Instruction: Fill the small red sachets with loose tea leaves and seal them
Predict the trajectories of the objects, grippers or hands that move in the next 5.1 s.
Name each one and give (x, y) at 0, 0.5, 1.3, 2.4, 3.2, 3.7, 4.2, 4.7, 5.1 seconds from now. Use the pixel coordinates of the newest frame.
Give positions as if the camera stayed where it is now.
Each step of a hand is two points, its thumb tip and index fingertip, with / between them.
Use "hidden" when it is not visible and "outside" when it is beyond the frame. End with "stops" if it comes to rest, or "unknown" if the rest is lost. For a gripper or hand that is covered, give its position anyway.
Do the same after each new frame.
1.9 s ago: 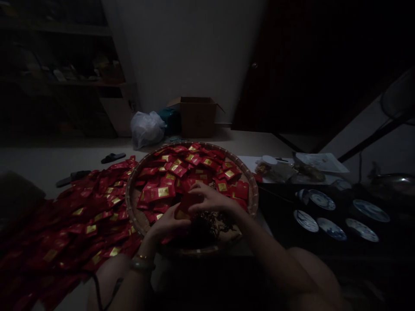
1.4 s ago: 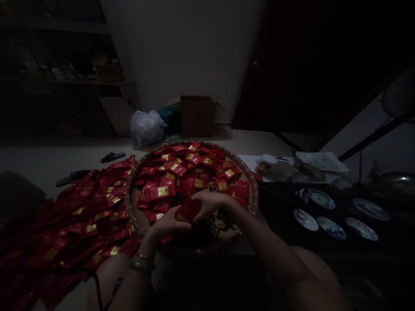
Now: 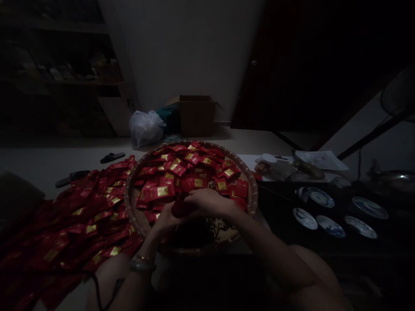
red sachet with gold label: (182, 207) (185, 204) (185, 220) (184, 208) (185, 211) (183, 210) (182, 212) (179, 210) (184, 214)
black handheld heat sealer: (224, 205) (224, 205) (224, 205) (224, 205) (224, 205) (224, 205) (224, 205) (221, 199) (192, 204)
left hand: (192, 217)/(191, 206) (192, 217)/(189, 209) (188, 205)/(191, 203) (192, 220)/(191, 211) (188, 206)/(189, 205) (192, 213)/(190, 206) (192, 216)/(189, 211) (190, 208)/(186, 209) (194, 215)/(191, 209)
right hand: (190, 217)/(185, 207) (201, 198)/(203, 196) (186, 209)/(190, 210) (181, 199)/(181, 198) (189, 205)/(186, 200) (186, 198)/(187, 199) (184, 199)/(184, 200) (217, 201)/(218, 194) (187, 210)/(184, 201)

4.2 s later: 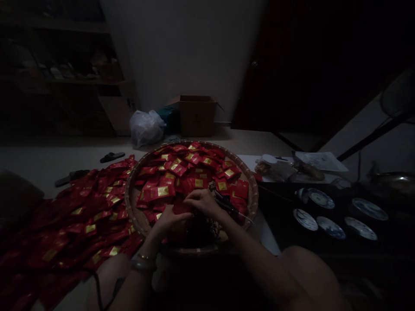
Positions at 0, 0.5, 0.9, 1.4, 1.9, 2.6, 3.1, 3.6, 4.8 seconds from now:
red sachet with gold label: (182, 213) (178, 211) (183, 214) (186, 211) (185, 211) (182, 212) (176, 216) (184, 222) (161, 223)
black handheld heat sealer: (225, 203) (222, 199) (193, 204) (198, 195) (198, 195) (194, 199) (209, 193) (226, 211) (226, 211)
left hand: (193, 216)/(190, 211) (191, 208)/(187, 209) (194, 215)/(192, 209) (193, 229)/(192, 221) (194, 226)/(192, 221) (193, 215)/(194, 210) (186, 203)/(183, 200) (182, 199)/(183, 208) unknown
right hand: (185, 199)/(184, 200) (218, 201)/(219, 194) (188, 210)/(185, 201) (194, 200)/(191, 193) (193, 199)/(191, 194) (189, 207)/(187, 199) (204, 197)/(204, 193) (180, 201)/(181, 202) (205, 183)/(203, 182)

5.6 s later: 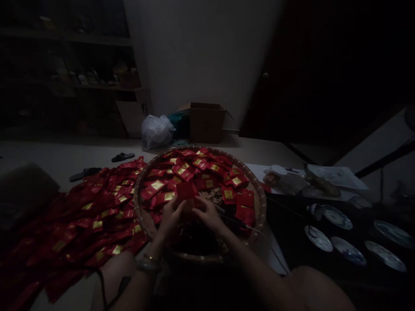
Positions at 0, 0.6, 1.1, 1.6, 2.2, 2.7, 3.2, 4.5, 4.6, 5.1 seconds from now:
red sachet with gold label: (187, 195) (188, 205) (189, 211) (193, 217) (202, 207) (197, 223) (194, 219) (199, 224) (200, 223) (191, 215)
left hand: (185, 201)/(186, 195) (187, 206)/(190, 204) (184, 207)/(189, 201) (191, 214)/(196, 208) (184, 203)/(183, 192) (195, 213)/(199, 216) (191, 211)/(193, 214) (195, 224)/(202, 214) (194, 223)/(202, 215) (191, 216)/(192, 206)
right hand: (194, 206)/(192, 193) (190, 197)/(184, 189) (188, 203)/(192, 205) (195, 201)/(195, 207) (216, 200)/(214, 206) (200, 212)/(198, 220) (192, 220)/(192, 222) (199, 224)/(195, 229) (200, 228)/(198, 231) (213, 224)/(212, 217)

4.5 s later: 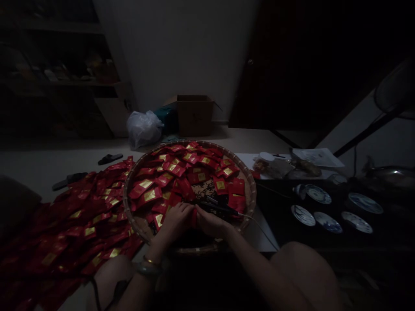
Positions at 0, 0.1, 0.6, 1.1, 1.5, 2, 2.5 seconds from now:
red sachet with gold label: (193, 218) (193, 217) (184, 210) (183, 211) (183, 209) (182, 211) (180, 210)
handful of dark tea leaves: hidden hidden hidden (197, 229) (206, 212) (193, 193) (186, 196)
left hand: (189, 219)/(195, 208) (188, 218)/(195, 209) (184, 211)/(185, 201) (187, 211)/(187, 199) (178, 208)/(187, 198) (178, 207)/(185, 204) (180, 205)/(183, 205)
right hand: (192, 218)/(188, 223) (193, 222)/(192, 225) (207, 216)/(206, 209) (197, 245)/(184, 220) (202, 210)/(200, 203) (194, 181)/(192, 184) (187, 187)/(182, 188)

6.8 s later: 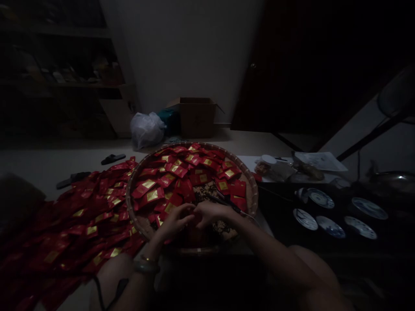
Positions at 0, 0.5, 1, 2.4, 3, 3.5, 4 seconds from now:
red sachet with gold label: (193, 225) (195, 226) (191, 220) (190, 223) (187, 207) (185, 206) (190, 214)
black handheld heat sealer: (228, 204) (228, 204) (228, 204) (228, 204) (228, 204) (213, 195) (200, 199)
left hand: (195, 217)/(197, 208) (195, 219)/(194, 218) (188, 212)/(189, 209) (193, 212)/(189, 213) (196, 215)/(192, 211) (196, 213)/(191, 208) (198, 226)/(196, 215)
right hand: (199, 228)/(199, 224) (199, 200)/(199, 200) (195, 213)/(195, 212) (193, 211)/(191, 207) (199, 198)/(200, 192) (207, 200)/(205, 191) (195, 202)/(192, 199)

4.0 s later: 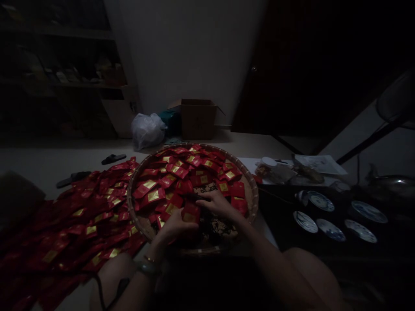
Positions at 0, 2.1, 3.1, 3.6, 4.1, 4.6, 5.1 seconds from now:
red sachet with gold label: (191, 214) (190, 212) (182, 209) (174, 208) hidden hidden hidden
red sachet with gold label: (237, 190) (237, 190) (237, 190) (238, 188) (193, 205) (191, 213) (193, 219)
black handheld heat sealer: (202, 200) (215, 215) stops
left hand: (199, 227)/(197, 216) (185, 200)/(189, 203) (168, 195)/(171, 196) (167, 196)/(163, 189) (190, 207)/(192, 211) (189, 203)/(187, 217) (190, 208)/(192, 211)
right hand: (197, 202)/(194, 200) (201, 199)/(199, 195) (211, 186)/(210, 182) (239, 185)/(232, 184) (198, 199)/(192, 189) (195, 203)/(194, 205) (187, 226)/(193, 225)

